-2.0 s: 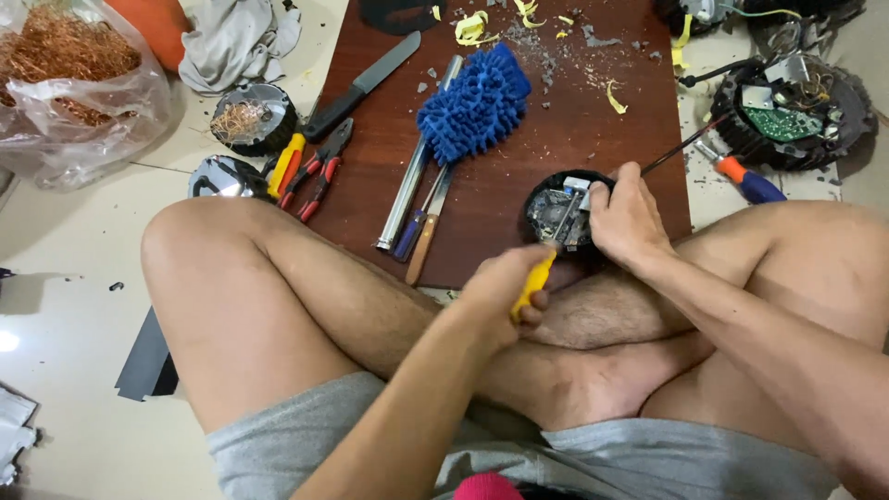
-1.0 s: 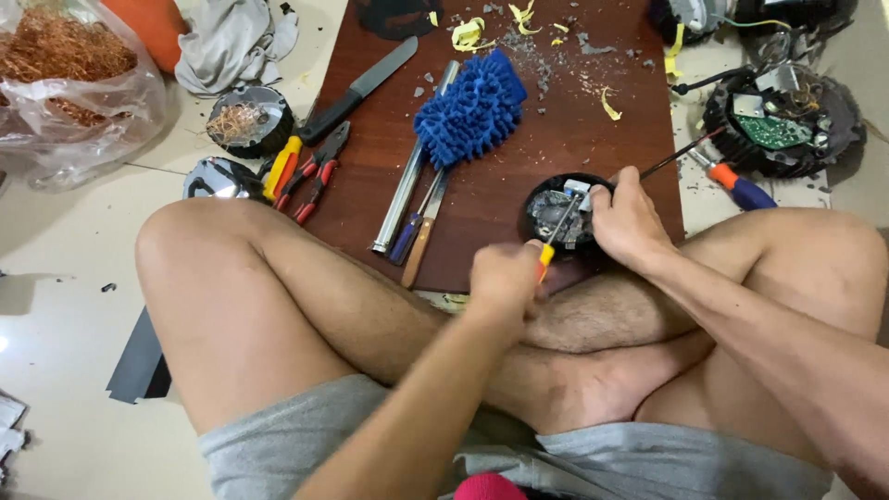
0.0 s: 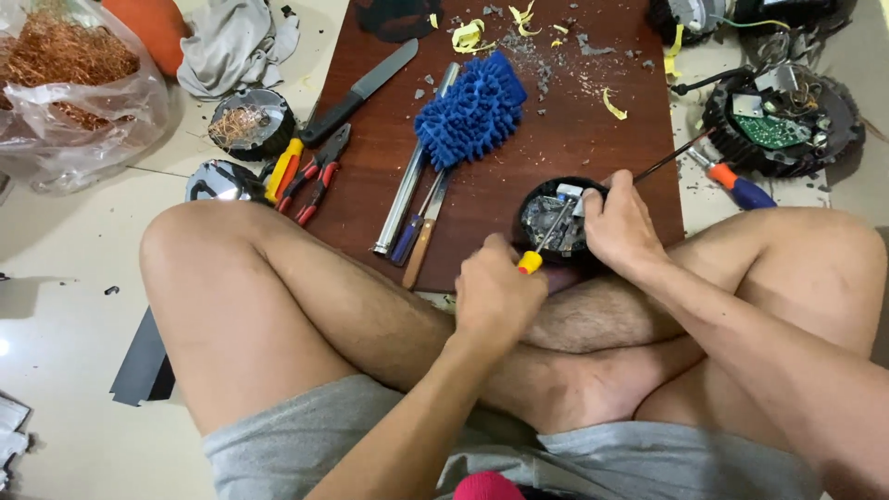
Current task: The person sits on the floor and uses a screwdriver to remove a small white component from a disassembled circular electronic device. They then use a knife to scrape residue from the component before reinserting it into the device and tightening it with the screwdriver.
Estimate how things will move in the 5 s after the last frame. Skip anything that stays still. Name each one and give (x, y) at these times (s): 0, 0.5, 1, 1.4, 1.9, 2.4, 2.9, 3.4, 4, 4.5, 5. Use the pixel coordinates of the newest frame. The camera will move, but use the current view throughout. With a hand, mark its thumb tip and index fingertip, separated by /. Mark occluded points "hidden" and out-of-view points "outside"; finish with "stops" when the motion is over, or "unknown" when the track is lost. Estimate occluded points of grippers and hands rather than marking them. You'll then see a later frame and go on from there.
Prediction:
left hand: (543, 279)/(518, 267) (537, 252)/(532, 262) (530, 254)/(545, 266) (534, 272)/(515, 259) (546, 278)/(527, 270) (535, 259)/(540, 270) (526, 254)/(546, 264) (541, 261)/(543, 284) (534, 257)/(541, 273) (536, 259)/(517, 260) (549, 276)/(520, 261)

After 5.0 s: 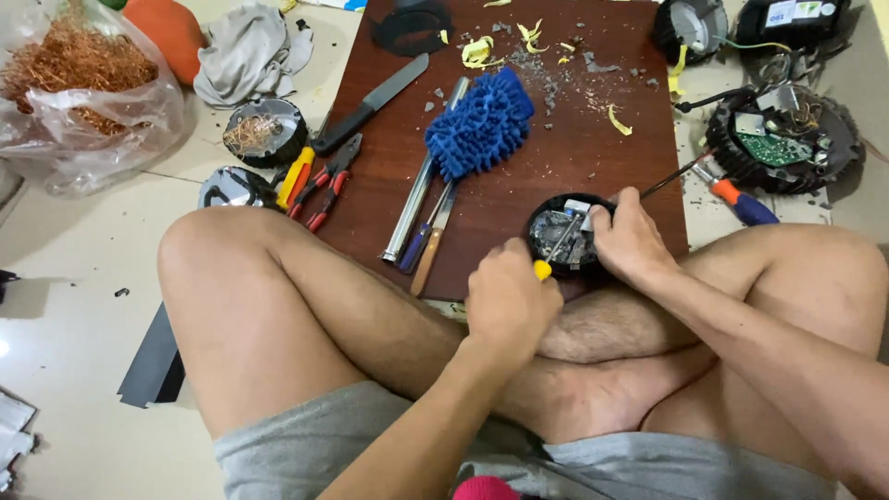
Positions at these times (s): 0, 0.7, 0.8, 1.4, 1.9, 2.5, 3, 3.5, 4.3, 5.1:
small round black electronic device with cables: (571, 233) (572, 229) (576, 228) (574, 228) (572, 232) (592, 227) (587, 214) (586, 212) (594, 253) (580, 247)
yellow and red screwdriver: (543, 267) (538, 259) (541, 258) (541, 252) (548, 274) (511, 247) (528, 241) (537, 243) (551, 278) (549, 278)
left hand: (554, 284)/(525, 269) (544, 277)/(524, 264) (545, 268)/(528, 266) (542, 265)/(528, 257) (551, 261)/(554, 280) (515, 260)/(508, 254) (528, 253)/(528, 245) (538, 250)/(536, 251) (548, 300)/(541, 290) (548, 292)/(555, 280)
right hand: (600, 207)/(613, 207) (604, 204)/(617, 201) (605, 203)/(619, 202) (601, 203)/(617, 202) (599, 205)/(613, 200) (589, 211)/(598, 175) (605, 205)/(620, 182) (602, 206)/(606, 181) (582, 216)/(601, 200) (586, 223)/(596, 217)

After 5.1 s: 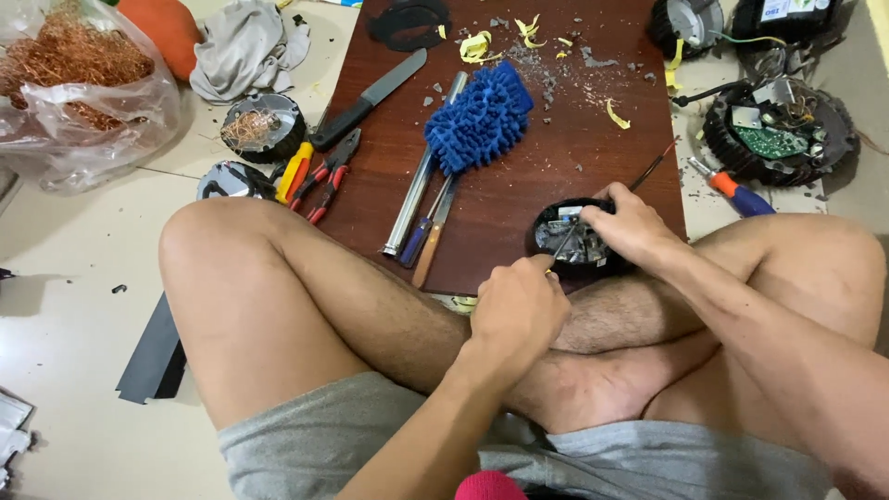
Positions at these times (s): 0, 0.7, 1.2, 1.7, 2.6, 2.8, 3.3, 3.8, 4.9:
yellow and red screwdriver: (547, 267) (549, 276) (552, 272) (561, 269) (558, 266) (558, 266) (559, 265) (569, 265) (550, 254)
left hand: (546, 280)/(553, 269) (551, 297)/(548, 276) (554, 284)/(556, 264) (565, 282)/(564, 263) (563, 280)/(560, 262) (561, 280)/(559, 262) (561, 280)/(559, 262) (564, 266)/(571, 259) (556, 271)/(534, 268)
right hand: (583, 213)/(592, 208) (589, 219)/(605, 210) (612, 205)/(611, 203) (609, 207)/(605, 208) (611, 206)/(607, 205) (612, 206)/(608, 207) (610, 205)/(606, 208) (611, 202)/(608, 202) (607, 194)/(611, 195)

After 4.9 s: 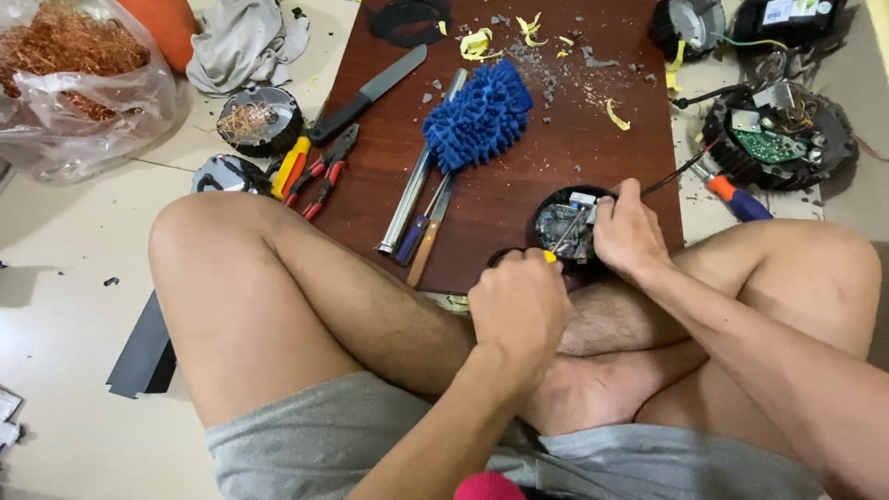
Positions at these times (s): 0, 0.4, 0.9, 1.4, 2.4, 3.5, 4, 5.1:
small round black electronic device with cables: (572, 226) (569, 227) (574, 222) (578, 222) (576, 223) (586, 213) (594, 212) (589, 207)
yellow and red screwdriver: (549, 257) (553, 275) (563, 261) (548, 251) (561, 256) (569, 277) (571, 260) (521, 252)
left hand: (555, 274)/(533, 271) (539, 264)/(556, 282) (546, 256)/(562, 278) (547, 272)/(536, 254) (555, 247)/(572, 262) (574, 259)/(574, 281) (558, 248)/(571, 269) (524, 250)/(517, 247)
right hand: (609, 198)/(612, 199) (603, 197)/(608, 196) (607, 197)/(612, 197) (612, 196)/(617, 196) (608, 197)/(617, 195) (620, 191)/(628, 188) (631, 189)/(638, 188) (619, 194)/(633, 182)

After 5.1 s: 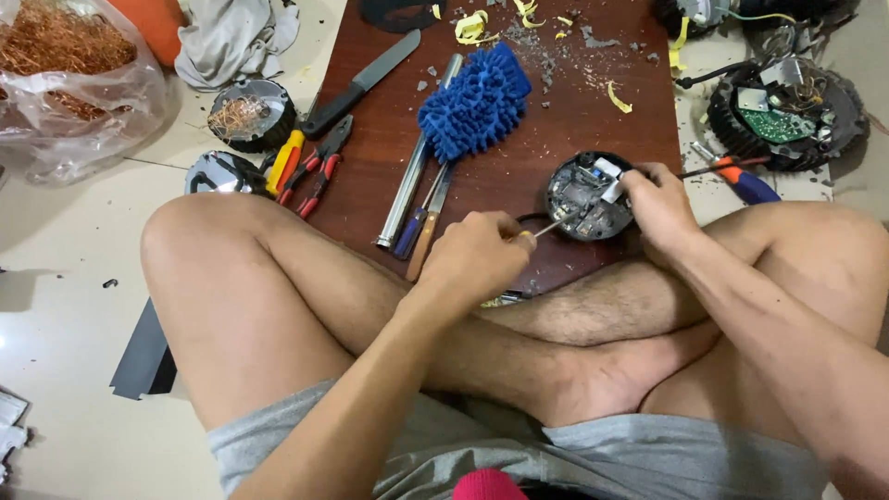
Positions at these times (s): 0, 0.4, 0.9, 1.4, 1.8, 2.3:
small round black electronic device with cables: (590, 196) (595, 192) (612, 204) (611, 214) (612, 202) (608, 215)
yellow and red screwdriver: (521, 243) (444, 172) (375, 167) (395, 177) stops
dark blue-handled screwdriver: (420, 212) (420, 212) (420, 212) (442, 200) (436, 187) (542, 273)
blue microfiber mitt: (474, 104) (474, 99) (459, 92) stops
left hand: (525, 241)/(518, 238) (438, 203)/(430, 176) (377, 186)/(362, 171) (426, 220)/(416, 215) (425, 203)/(415, 197) (551, 270)/(559, 253)
right hand: (621, 181)/(635, 168) (624, 184)/(654, 181) (604, 199)/(628, 179) (604, 170)/(622, 184) (618, 149)/(630, 170) (604, 151)/(630, 183)

